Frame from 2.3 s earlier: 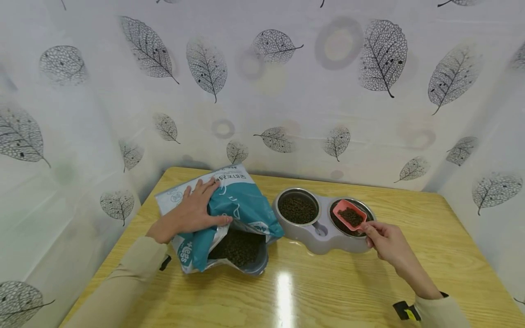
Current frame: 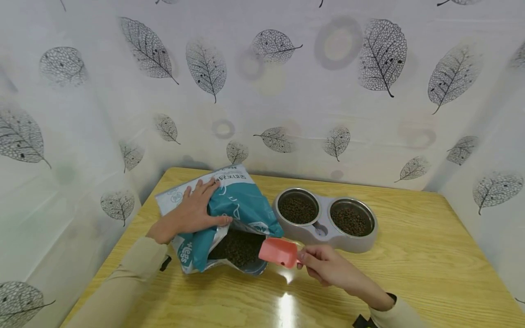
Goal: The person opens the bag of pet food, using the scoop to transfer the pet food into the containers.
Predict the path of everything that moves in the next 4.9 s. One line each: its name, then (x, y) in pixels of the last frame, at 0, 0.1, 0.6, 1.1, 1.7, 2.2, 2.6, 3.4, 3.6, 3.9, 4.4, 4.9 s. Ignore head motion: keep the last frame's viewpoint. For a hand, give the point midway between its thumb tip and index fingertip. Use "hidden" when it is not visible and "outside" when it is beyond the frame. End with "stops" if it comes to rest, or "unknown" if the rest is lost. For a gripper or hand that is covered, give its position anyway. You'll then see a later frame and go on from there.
pink plastic scoop: (282, 253) (274, 259) (257, 261) (251, 260) (257, 249) (266, 241) (287, 229) (361, 215) (367, 213) (368, 212) (367, 211) (347, 218)
right hand: (298, 263) (288, 267) (263, 267) (256, 267) (270, 261) (279, 253) (300, 242) (369, 225) (375, 225) (378, 225) (376, 222) (356, 231)

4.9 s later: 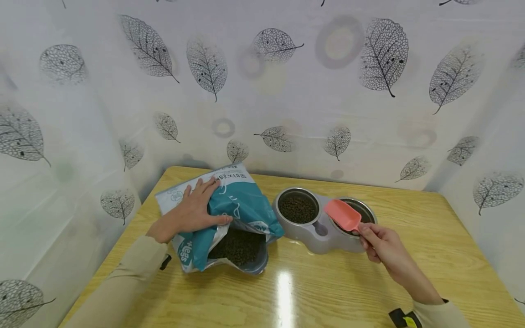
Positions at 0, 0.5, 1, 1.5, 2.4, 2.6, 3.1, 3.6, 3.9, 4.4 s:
pink plastic scoop: (347, 218) (302, 244) (264, 260) (256, 253) (255, 252) (255, 249) (263, 240) (337, 214) (366, 217) (364, 217)
right hand: (357, 231) (320, 256) (275, 269) (262, 264) (268, 262) (270, 260) (279, 252) (345, 226) (372, 225) (370, 229)

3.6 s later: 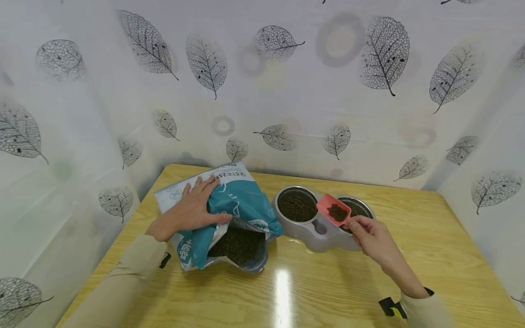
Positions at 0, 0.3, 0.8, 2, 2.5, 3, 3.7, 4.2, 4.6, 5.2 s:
pink plastic scoop: (336, 212) (365, 216) (364, 216) (299, 243) (267, 261) (258, 259) (252, 254) (257, 254) (254, 249) (294, 222)
right hand: (345, 224) (371, 224) (370, 228) (315, 254) (279, 270) (266, 264) (262, 264) (269, 264) (269, 260) (308, 235)

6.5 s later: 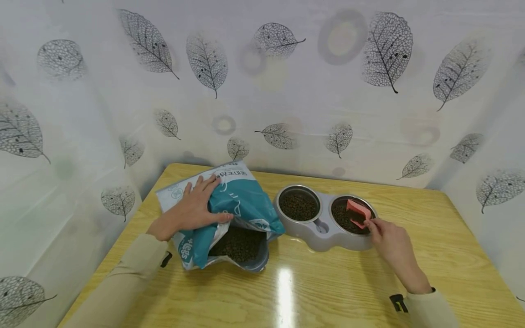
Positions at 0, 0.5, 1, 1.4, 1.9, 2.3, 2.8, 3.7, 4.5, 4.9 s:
teal and white pet food bag: (222, 213) (222, 213) (222, 213) (222, 213) (223, 213) (222, 213) (220, 212) (201, 185) stops
pink plastic scoop: (361, 215) (368, 209) (404, 227) (400, 236) (394, 235) (400, 240) stops
right hand: (368, 227) (376, 223) (412, 243) (410, 254) (382, 239) (290, 239) (273, 232) (240, 134) (236, 140) (234, 141)

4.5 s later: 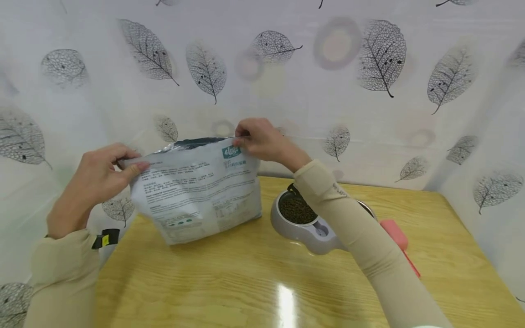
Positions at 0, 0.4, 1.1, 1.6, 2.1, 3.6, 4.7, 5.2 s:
left hand: (143, 165) (157, 164) (170, 165) (172, 160) (173, 164) (185, 166) (183, 168) unknown
right hand: (235, 144) (234, 146) (224, 150) (219, 150) (218, 152) (214, 156) (201, 159) unknown

